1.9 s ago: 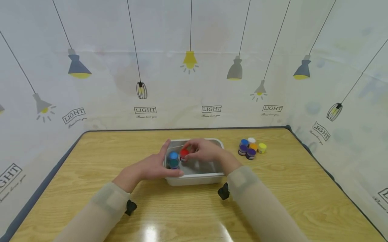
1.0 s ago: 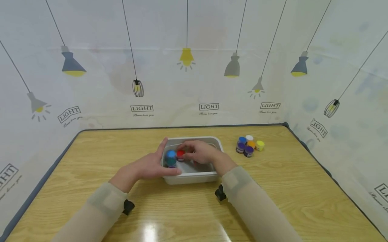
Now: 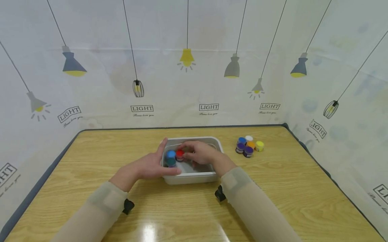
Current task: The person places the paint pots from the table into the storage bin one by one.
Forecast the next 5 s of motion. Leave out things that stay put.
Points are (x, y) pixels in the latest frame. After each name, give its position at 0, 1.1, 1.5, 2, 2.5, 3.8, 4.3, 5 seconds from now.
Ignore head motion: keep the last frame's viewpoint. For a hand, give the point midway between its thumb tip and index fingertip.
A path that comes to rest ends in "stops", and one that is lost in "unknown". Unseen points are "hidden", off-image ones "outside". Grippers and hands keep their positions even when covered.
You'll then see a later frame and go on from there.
purple paint pot: (248, 152) (248, 152) (248, 152) (248, 152) (248, 152) (249, 156) (249, 157) (231, 147)
right hand: (182, 152) (181, 151) (183, 140) (212, 133) (239, 141) (247, 152) (246, 154) (231, 146)

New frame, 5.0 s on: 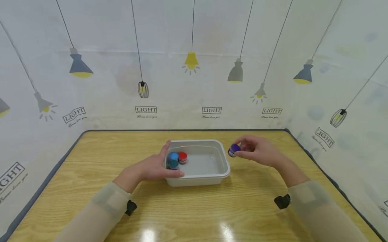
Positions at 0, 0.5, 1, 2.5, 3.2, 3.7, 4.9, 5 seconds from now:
purple paint pot: (234, 150) (215, 144) (196, 152) (184, 162) stops
right hand: (233, 149) (216, 144) (198, 151) (185, 161) (184, 161) (184, 161) (196, 147) (202, 146)

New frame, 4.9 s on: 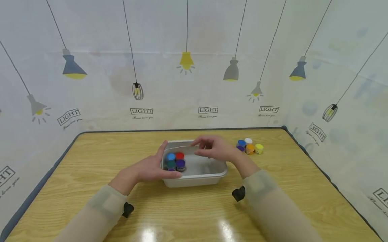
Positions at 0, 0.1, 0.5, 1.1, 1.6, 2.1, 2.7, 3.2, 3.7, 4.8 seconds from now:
yellow paint pot: (258, 149) (258, 149) (258, 149) (258, 149) (258, 149) (258, 149) (259, 148) (259, 148) (260, 145) (212, 151)
right hand: (194, 149) (199, 148) (221, 146) (251, 152) (259, 151) (259, 145) (256, 145) (257, 146) (258, 144) (213, 150)

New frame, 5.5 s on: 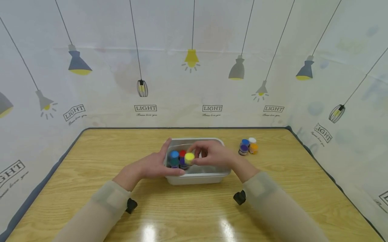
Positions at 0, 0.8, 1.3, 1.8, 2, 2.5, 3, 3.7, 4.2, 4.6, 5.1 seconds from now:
yellow paint pot: (189, 159) (184, 166) (185, 170) stops
right hand: (191, 157) (186, 165) (186, 167) (186, 167) (186, 167) (185, 163) (199, 149) (245, 150) (255, 149) (254, 146) (252, 146)

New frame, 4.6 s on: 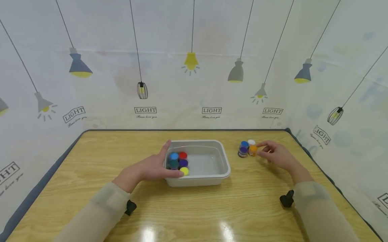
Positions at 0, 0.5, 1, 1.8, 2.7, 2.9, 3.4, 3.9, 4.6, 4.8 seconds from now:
orange paint pot: (253, 151) (253, 150) (253, 150) (254, 153) (236, 148) (227, 148) (205, 149) (194, 149) (193, 154) (193, 156)
right hand: (253, 148) (251, 148) (251, 148) (251, 151) (234, 147) (225, 148) (205, 148) (195, 148) (193, 153) (193, 154)

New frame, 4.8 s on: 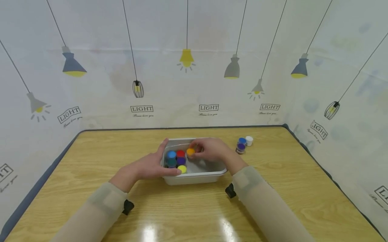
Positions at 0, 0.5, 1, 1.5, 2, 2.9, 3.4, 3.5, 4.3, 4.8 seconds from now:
right hand: (190, 153) (190, 153) (190, 153) (191, 153) (192, 147) (232, 141) (244, 146) (244, 147) (239, 146) (239, 150)

